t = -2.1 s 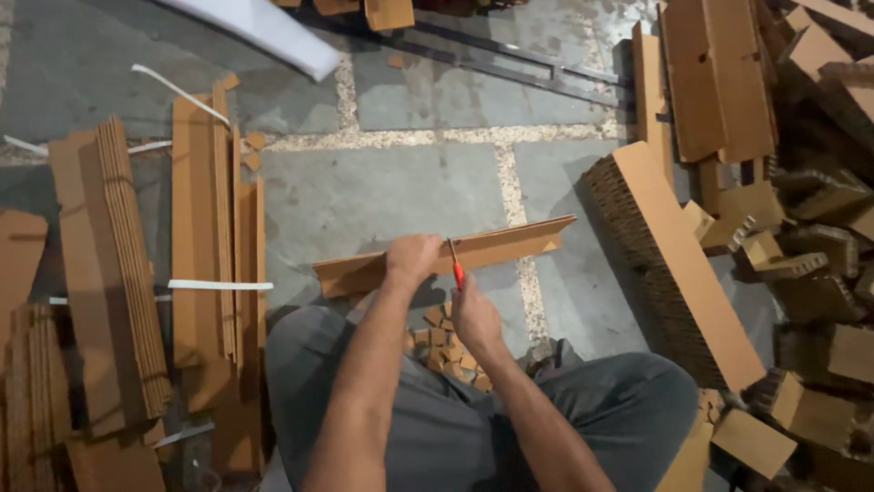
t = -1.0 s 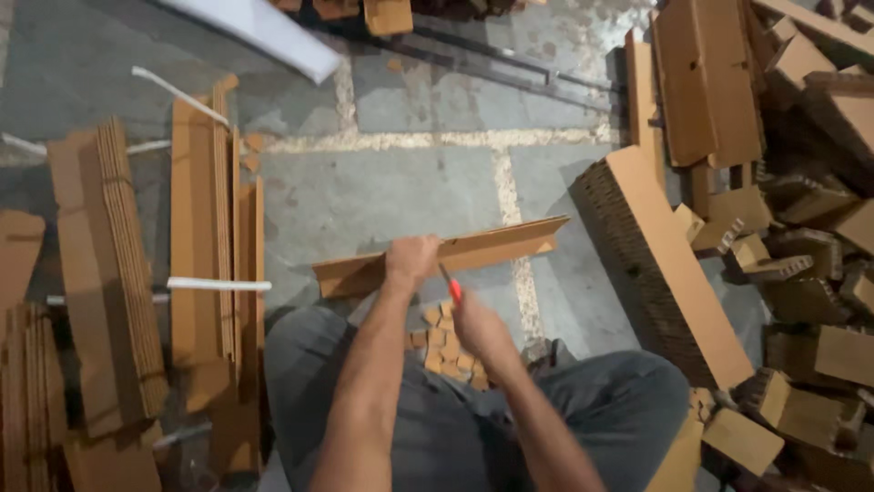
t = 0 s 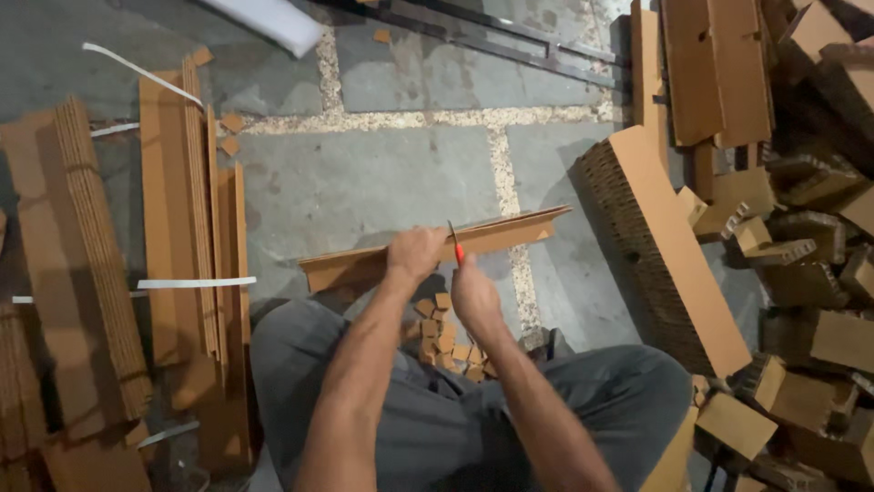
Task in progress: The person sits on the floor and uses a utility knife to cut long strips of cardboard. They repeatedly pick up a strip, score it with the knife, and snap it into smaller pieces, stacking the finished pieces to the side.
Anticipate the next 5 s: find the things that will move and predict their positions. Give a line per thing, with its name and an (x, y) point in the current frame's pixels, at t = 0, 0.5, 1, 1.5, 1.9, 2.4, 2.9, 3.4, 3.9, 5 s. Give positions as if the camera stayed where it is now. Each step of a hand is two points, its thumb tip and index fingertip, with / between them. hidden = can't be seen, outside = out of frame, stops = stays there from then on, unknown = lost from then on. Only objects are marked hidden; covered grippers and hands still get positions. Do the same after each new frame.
red utility knife: (460, 254) (463, 312) (473, 348) stops
notched folded cardboard strip: (436, 250) (434, 251) (444, 282) (432, 294) (446, 292) (446, 292) (446, 292) (446, 292) (446, 292) (442, 314)
folded cardboard strip: (445, 231) (445, 232) (448, 266) (454, 163) (583, 225) (570, 271) (532, 246) (393, 246) outside hidden
left hand: (438, 242)/(438, 240) (441, 235)/(438, 236) (431, 281)/(438, 248) (420, 280)/(415, 269) (492, 292)/(494, 274) (511, 321)/(524, 310) (475, 296)/(467, 277) (389, 292)/(385, 259) (400, 276)/(379, 241) (197, 313)/(123, 324)
right hand: (456, 271)/(466, 268) (466, 326)/(473, 321) (458, 275)/(454, 255) (514, 221)/(512, 207) (563, 297)/(553, 290) (569, 329)/(555, 326) (545, 278)/(532, 278) (453, 379)/(442, 360) (570, 37)/outside (483, 284)/(489, 257)

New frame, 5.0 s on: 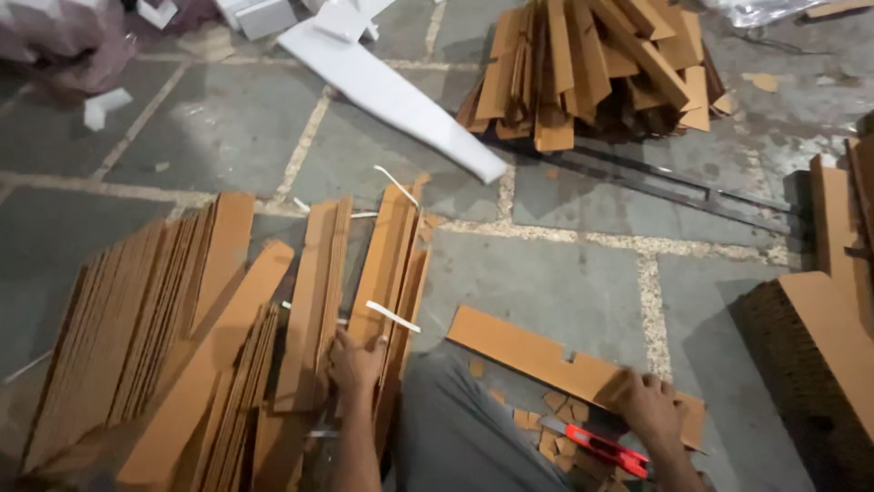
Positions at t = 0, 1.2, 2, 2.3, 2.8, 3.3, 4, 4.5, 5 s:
red utility knife: (601, 447) (601, 447) (601, 447) (601, 447) (601, 447) (601, 447) (601, 447) (601, 447) (572, 431)
notched folded cardboard strip: (571, 373) (606, 372) (565, 327) (577, 329) (573, 334) (571, 330) (582, 331) (583, 336) (576, 352)
folded cardboard strip: (380, 280) (589, 339) (553, 332) (564, 330) (570, 336) (565, 334) (568, 334) (571, 339) (568, 348)
left hand: (382, 332)/(338, 324) (518, 324)/(513, 320) (457, 300)/(438, 278) (452, 301)/(451, 289) (455, 300)/(450, 293) (458, 300)/(451, 291) (455, 304)/(451, 290) (546, 336)/(545, 332) (549, 347)/(549, 348)
right hand: (616, 393)/(626, 368) (645, 394)/(647, 392) (678, 391)/(682, 378) (678, 380)/(694, 375) (679, 391)/(693, 390) (686, 393)/(694, 389) (686, 390)/(696, 385) (687, 393)/(701, 388) (596, 428)/(598, 409)

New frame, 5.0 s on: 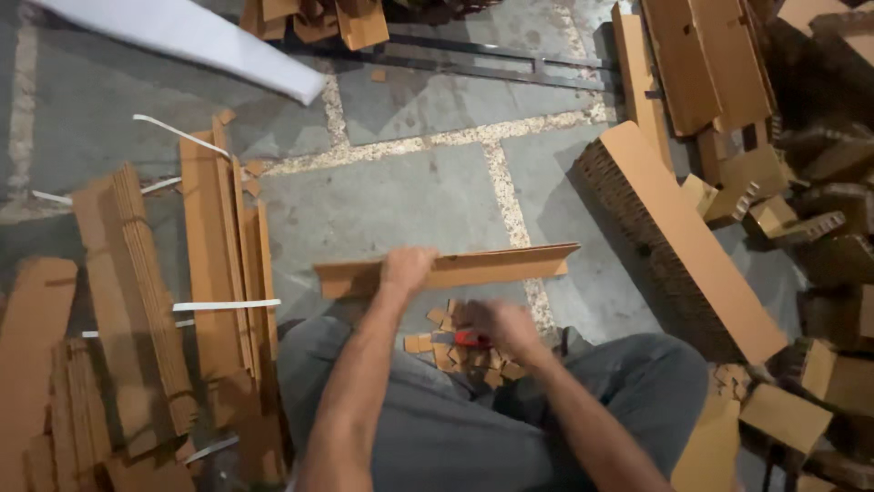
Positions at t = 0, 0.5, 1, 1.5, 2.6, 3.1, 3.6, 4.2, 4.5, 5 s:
red utility knife: (468, 338) (489, 284) (460, 264) (458, 269) (480, 274) (471, 266) (460, 247) (470, 314) (521, 317) (521, 317)
notched folded cardboard strip: (448, 271) (439, 262) (420, 250) (415, 241) (417, 245) (413, 239) (410, 228) (418, 258) (437, 286) (427, 358)
folded cardboard strip: (448, 254) (449, 240) (442, 240) (444, 237) (450, 232) (449, 234) (440, 234) (452, 236) (457, 253) (436, 196)
left hand: (431, 260)/(431, 261) (434, 250)/(436, 248) (431, 246)/(432, 246) (431, 247)/(433, 247) (428, 241)/(440, 228) (437, 242)/(438, 239) (438, 242)/(440, 242) (440, 251)/(442, 234) (448, 285)/(449, 253) (465, 279)/(454, 256)
right hand: (491, 317)/(489, 299) (487, 303)/(492, 287) (459, 284)/(467, 263) (457, 289)/(467, 274) (475, 293)/(487, 290) (466, 282)/(479, 279) (458, 261)/(468, 260) (476, 323)/(477, 299) (471, 256)/(461, 241) (499, 231)/(497, 218)

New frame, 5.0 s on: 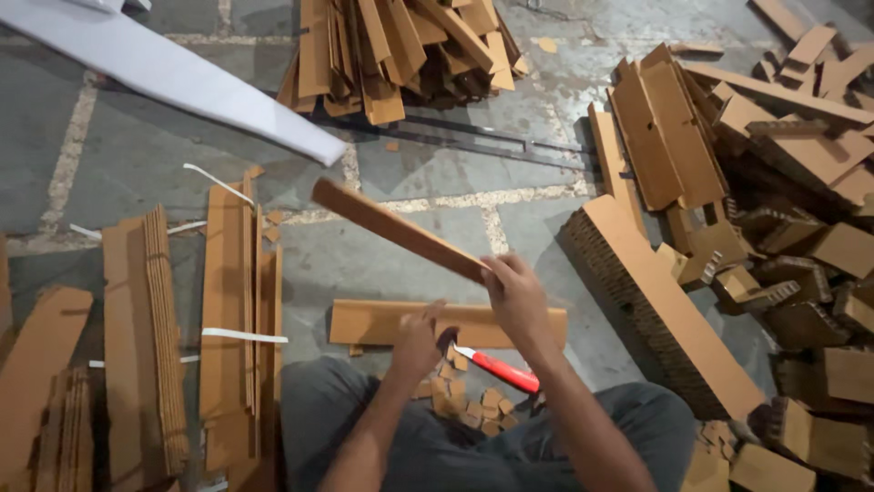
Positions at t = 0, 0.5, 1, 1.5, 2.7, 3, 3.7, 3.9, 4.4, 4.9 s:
notched folded cardboard strip: (449, 325) (449, 325) (449, 325) (449, 325) (430, 327) (421, 327) (475, 321) (482, 302) (440, 278) (429, 288)
folded cardboard strip: (430, 245) (516, 266) (505, 271) (403, 272) hidden hidden hidden hidden hidden hidden
folded cardboard strip: hidden hidden hidden hidden (219, 302) (217, 300) (390, 221) (448, 280) (437, 283) (423, 302)
left hand: (453, 325)/(443, 305) (485, 298)/(498, 301) (465, 293)/(465, 289) (388, 292)/(388, 278) (220, 355)/(184, 357) (227, 361)/(194, 364) (304, 275)/(311, 263) (376, 283)/(381, 277) (388, 305)/(380, 299) (357, 308)/(365, 305)
right hand: (484, 275)/(482, 264) (524, 321)/(511, 322) (516, 314)/(508, 316) (476, 403)/(467, 392) (487, 353)/(485, 303) (486, 359)/(484, 306) (527, 335)/(534, 319) (535, 334)/(538, 324) (494, 314)/(480, 294) (536, 304)/(561, 285)

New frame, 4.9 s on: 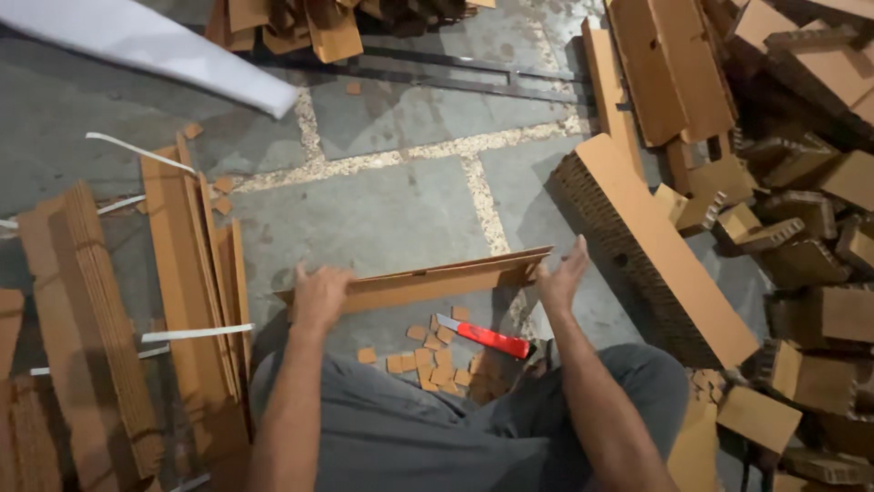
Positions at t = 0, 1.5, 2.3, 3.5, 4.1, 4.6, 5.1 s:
red utility knife: (489, 338) (489, 338) (489, 338) (469, 304) (440, 299) (429, 284) (438, 309)
left hand: (344, 282)/(353, 277) (295, 283)/(281, 269) (346, 262)/(330, 249) (413, 278)/(413, 273) (409, 272)/(413, 271) stops
right hand: (540, 264)/(568, 244) (533, 268)/(541, 260) (534, 268)/(543, 261) (472, 318)/(473, 299) (443, 315)/(449, 299) (433, 302)/(443, 300) (444, 324)/(454, 315)

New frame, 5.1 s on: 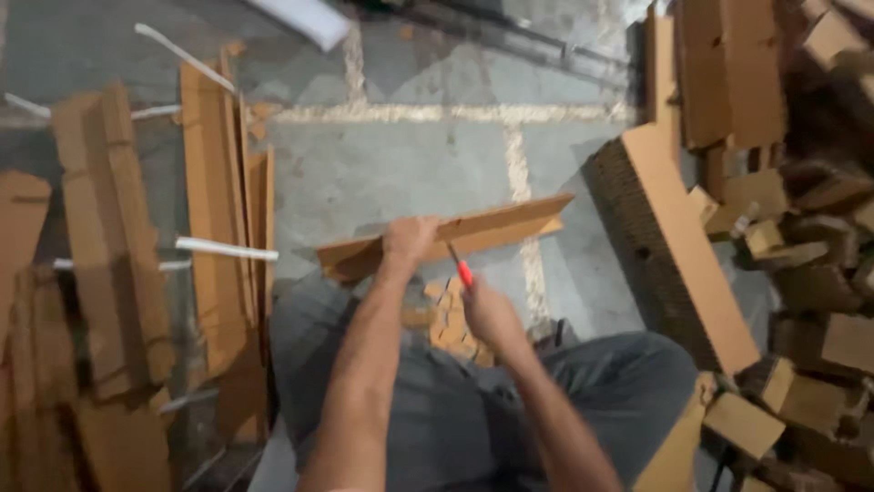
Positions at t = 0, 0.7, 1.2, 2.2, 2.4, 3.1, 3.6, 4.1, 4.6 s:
red utility knife: (464, 273) (480, 246) (472, 218) (577, 394) stops
notched folded cardboard strip: (447, 238) (456, 236) (454, 232) (463, 276) (473, 281) (440, 288) stops
folded cardboard strip: (447, 221) (460, 218) (454, 214) (463, 259) (466, 252) (590, 184) (591, 212) (457, 193) outside
left hand: (433, 232)/(436, 227) (446, 227)/(447, 221) (450, 227)/(453, 224) (448, 289)/(456, 254) (455, 296)/(456, 286) (516, 255)/(524, 243) (519, 255)/(519, 245) (446, 243)/(437, 217) (308, 261)/(307, 249)
right hand: (466, 290)/(475, 282) (475, 270)/(487, 265) (470, 250)/(477, 247) (475, 261)/(468, 259) (489, 245)/(482, 248) (566, 273)/(560, 260) (567, 270)/(567, 265) (510, 342)/(501, 333) (528, 67)/(551, 28)

